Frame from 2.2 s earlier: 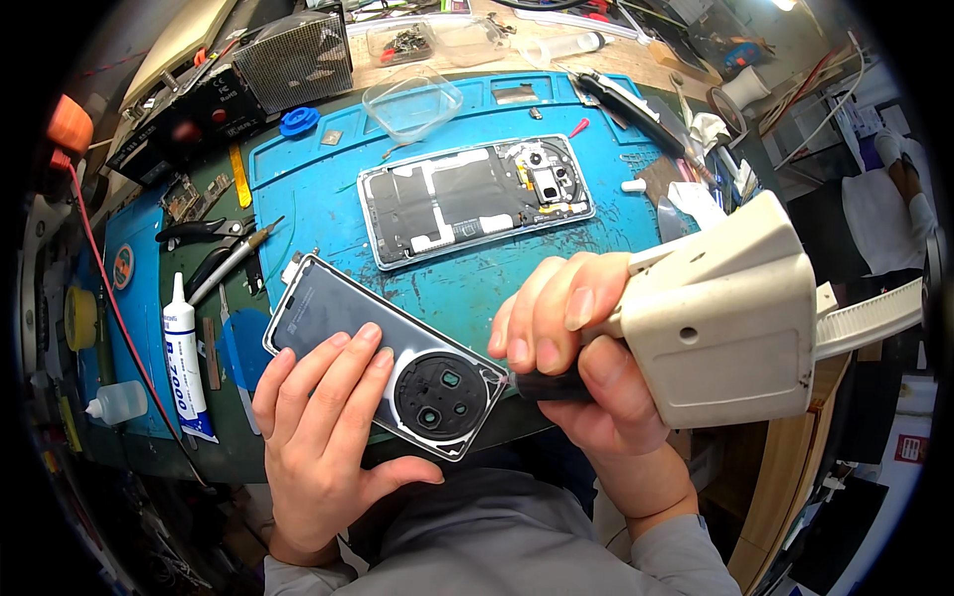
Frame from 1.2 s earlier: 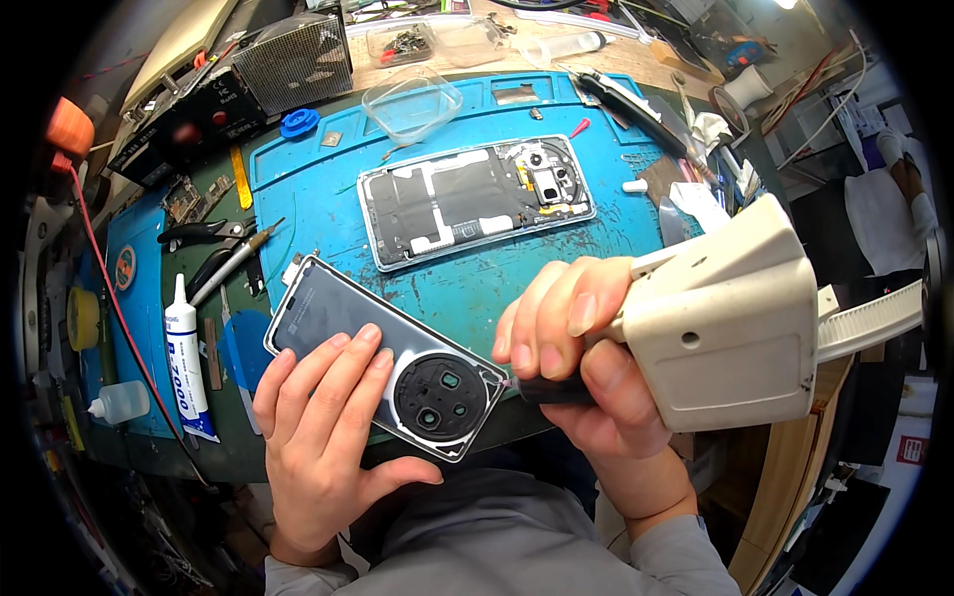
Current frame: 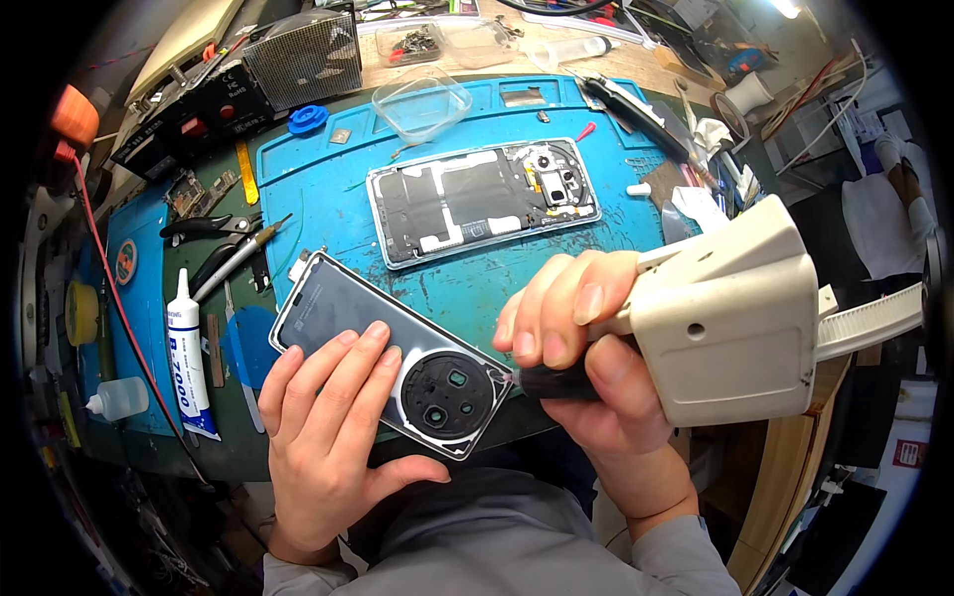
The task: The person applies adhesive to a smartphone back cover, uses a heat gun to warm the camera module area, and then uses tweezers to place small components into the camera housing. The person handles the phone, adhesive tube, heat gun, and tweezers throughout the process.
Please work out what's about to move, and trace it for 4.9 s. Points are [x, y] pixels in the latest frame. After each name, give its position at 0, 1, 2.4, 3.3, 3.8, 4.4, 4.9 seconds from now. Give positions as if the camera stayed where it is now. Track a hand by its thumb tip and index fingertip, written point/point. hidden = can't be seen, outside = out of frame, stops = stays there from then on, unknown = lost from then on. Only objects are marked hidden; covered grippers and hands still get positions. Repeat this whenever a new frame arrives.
white adhesive dispenser gun with dark syringe: [721, 322] [795, 445] [269, 542] [433, 506] [433, 505] [425, 500] [443, 511]
small white nozzle cap: [638, 189] [638, 189] [601, 265] [582, 436] [580, 442] [566, 447] [579, 484]
right hand: [603, 373]/[579, 300] [793, 450]/[805, 412] [619, 317]/[613, 302] [591, 437]/[566, 415] [589, 438]/[564, 421] [565, 448]/[555, 428] [568, 482]/[563, 462]

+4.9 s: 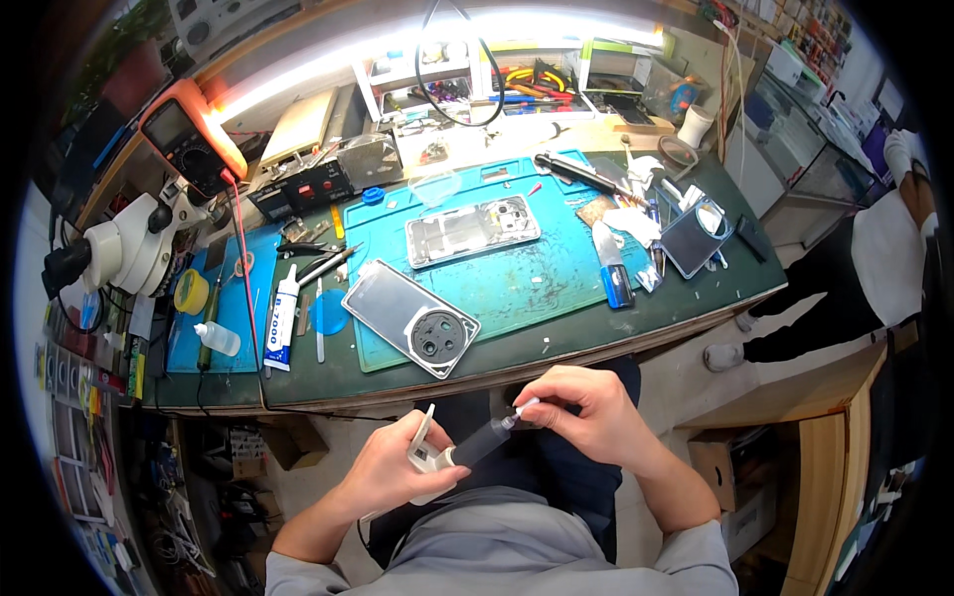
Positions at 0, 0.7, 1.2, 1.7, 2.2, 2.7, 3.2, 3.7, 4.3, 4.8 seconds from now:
white adhesive dispenser gun with dark syringe: [438, 462] [596, 412] [636, 124] [609, 126] stops
small white nozzle cap: [526, 407] [580, 238] hidden hidden hidden hidden hidden hidden hidden hidden
metal tweezers: hidden hidden hidden hidden hidden [715, 208] [708, 295] [686, 302] [685, 302] [698, 309]
left hand: [465, 475]/[440, 447] [590, 394]/[570, 338] [493, 468]/[479, 421] [416, 447]/[415, 428] [436, 456]/[431, 431] [444, 461]/[438, 433] [459, 448]/[461, 424] [460, 446]/[464, 433] [462, 443]/[467, 428] [493, 450]/[501, 435]
right hand: [524, 415]/[522, 401] [577, 482]/[617, 366] [654, 145]/[644, 117] [660, 161]/[664, 157] [665, 211]/[676, 211] [700, 194]/[698, 176] [677, 274]/[678, 250] [652, 283]/[662, 259] [654, 281]/[661, 257] [663, 298]/[677, 270]

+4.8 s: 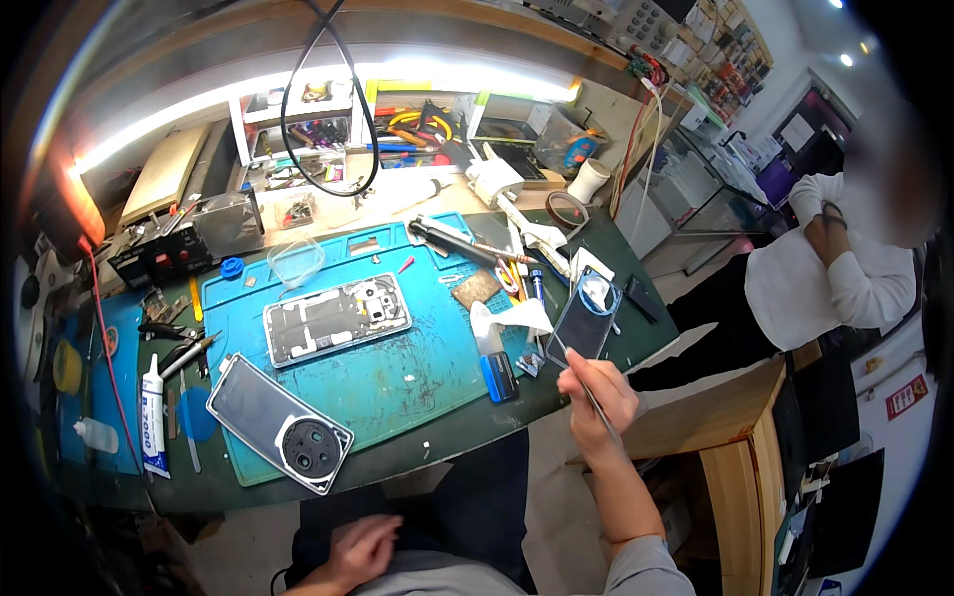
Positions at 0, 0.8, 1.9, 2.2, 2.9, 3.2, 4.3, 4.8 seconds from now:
metal tweezers: [590, 393] [575, 541] [548, 526] [531, 508] [490, 443] [466, 474] [458, 477] [472, 469]
white cleaning cloth: [522, 316] [510, 521] [500, 497] [478, 468] [433, 432] [392, 469] [384, 485] [397, 477]
small translucent squeeze bottle: [97, 435] [97, 435] [97, 435] [97, 435] [95, 433] [267, 530] [309, 488] [238, 509]
left hand: [390, 531]/[395, 518] [512, 505]/[523, 490] [492, 502]/[493, 486] [485, 518]/[482, 484] [108, 432]/[85, 412] [295, 536]/[246, 503] [321, 505]/[311, 467] [270, 526]/[210, 474]
right hand: [551, 383]/[568, 356] [535, 527]/[523, 529] [510, 501]/[516, 487] [490, 478]/[489, 462] [442, 433]/[437, 414] [415, 479]/[402, 459] [403, 495]/[382, 474] [424, 481]/[410, 462]

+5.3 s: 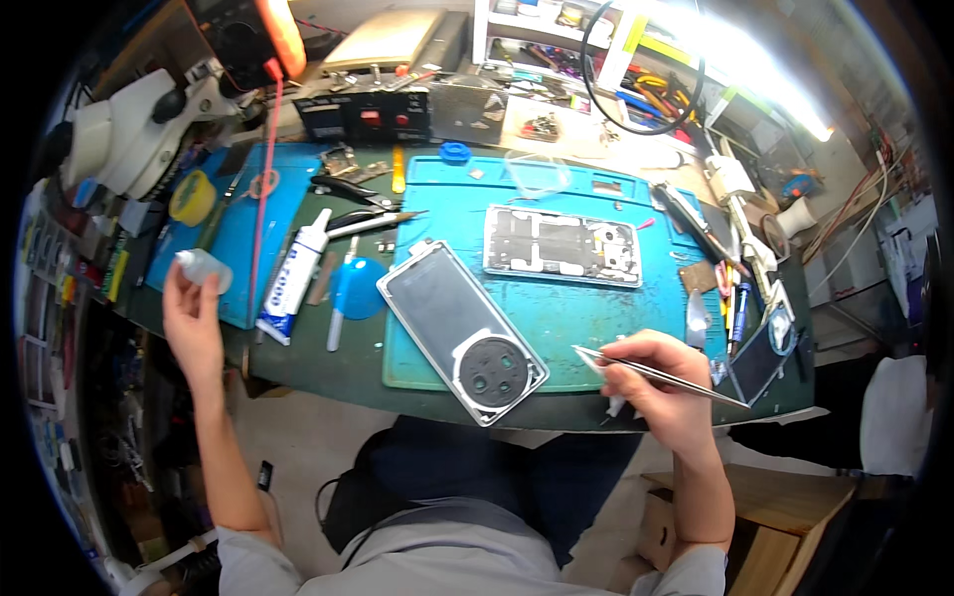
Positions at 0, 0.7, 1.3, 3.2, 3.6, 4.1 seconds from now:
metal tweezers: [665, 377] [641, 354] [640, 363] [637, 364] [645, 352] [639, 365]
white cleaning cloth: [596, 367] [569, 379] [561, 382] [559, 383] [569, 380] [558, 380]
left hand: [207, 279]/[183, 258] [455, 477]/[464, 350] [460, 470]/[462, 353] stops
right hand: [606, 372]/[603, 356] [583, 390]/[581, 370] [577, 393]/[574, 376] [578, 396]/[578, 377] [586, 388]/[587, 373] [576, 394]/[574, 374]

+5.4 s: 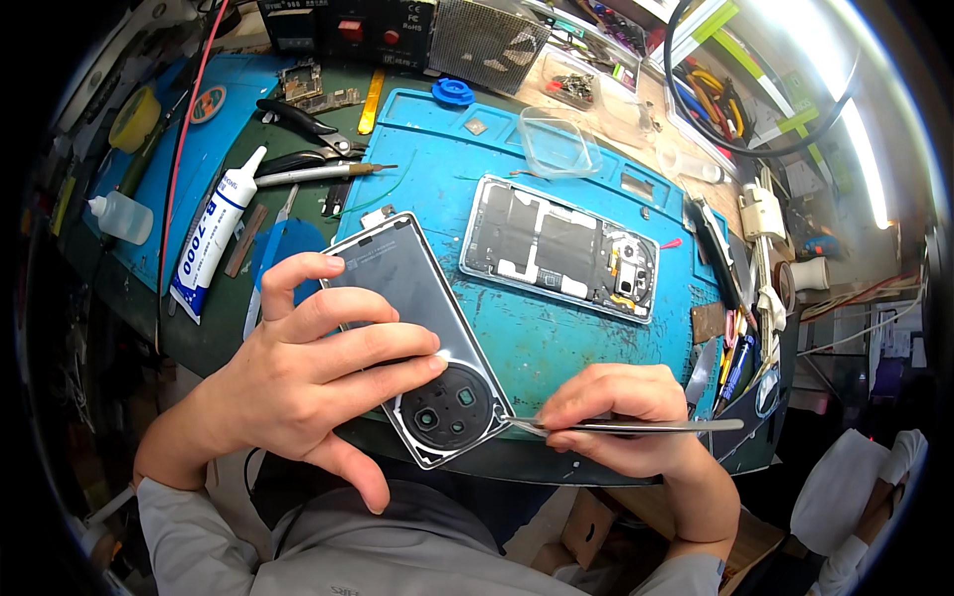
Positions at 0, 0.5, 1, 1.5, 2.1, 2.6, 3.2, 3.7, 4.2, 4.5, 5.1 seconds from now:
metal tweezers: [629, 426] [645, 432] outside [533, 572] [553, 534] [527, 533] [512, 570] [507, 579] [505, 556] [593, 538] [635, 465]
white cleaning cloth: [528, 426] [546, 453] [439, 564] [457, 551] [428, 519] [425, 525] [407, 519] [407, 534] [483, 507] [573, 485] [568, 425]
small translucent squeeze bottle: [122, 218] [122, 218] [122, 218] [122, 218] [122, 218] [122, 218] [122, 218] [122, 218] [122, 218] [122, 218] [295, 384]
left hand: [391, 519]/[410, 361] [384, 515]/[397, 350] [459, 589]/[478, 539] [448, 549]/[449, 540] [400, 498]/[422, 468] [394, 509]/[412, 484] [443, 526]/[451, 511] [446, 537]/[454, 527] [468, 551]/[482, 540] [190, 357]/[146, 319] [303, 390]/[272, 321]
right hand: [548, 444]/[553, 424] [576, 464]/[582, 445] [490, 589]/[487, 580] [468, 569]/[482, 556] [513, 540]/[520, 510] [490, 536]/[483, 516] [459, 550]/[459, 555] [463, 560]/[465, 550] [483, 525]/[496, 520] [571, 504]/[582, 488] [579, 448]/[581, 432]

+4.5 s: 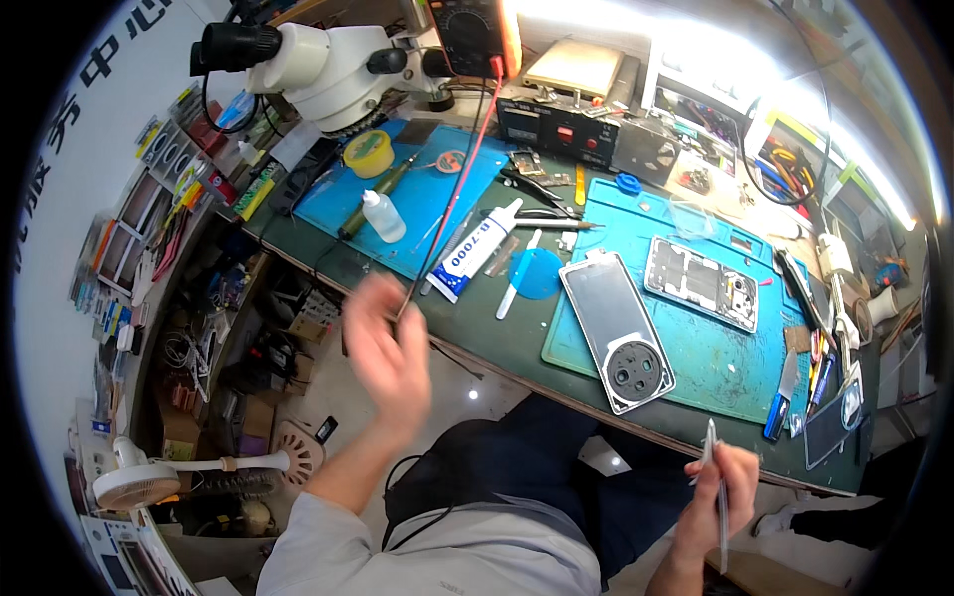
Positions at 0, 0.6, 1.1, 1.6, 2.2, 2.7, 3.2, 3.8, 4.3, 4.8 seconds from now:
metal tweezers: [720, 496] [751, 427] [732, 424] [721, 440] [715, 443] [722, 446] [751, 406] [741, 399] stops
white cleaning cloth: [708, 447] [706, 397] [682, 398] [663, 415] [653, 425] [666, 435] [694, 385] [680, 392] stops
small translucent squeeze bottle: [383, 216] [549, 334] [619, 369] [595, 378] [604, 389] [403, 279] [366, 221] [415, 211] stops
left hand: [435, 325]/[407, 285] [537, 353]/[548, 290] [597, 375]/[623, 347] [571, 372]/[602, 360] [580, 381]/[609, 378] [410, 304]/[381, 244] [357, 231]/[330, 204] [599, 452]/[608, 348] stops
right hand: [705, 466]/[714, 449] [713, 417]/[714, 400] [689, 421]/[690, 404] [677, 432]/[674, 414] [669, 443]/[666, 427] [679, 447]/[678, 432] [707, 407]/[709, 391] [694, 407]/[697, 394] unknown

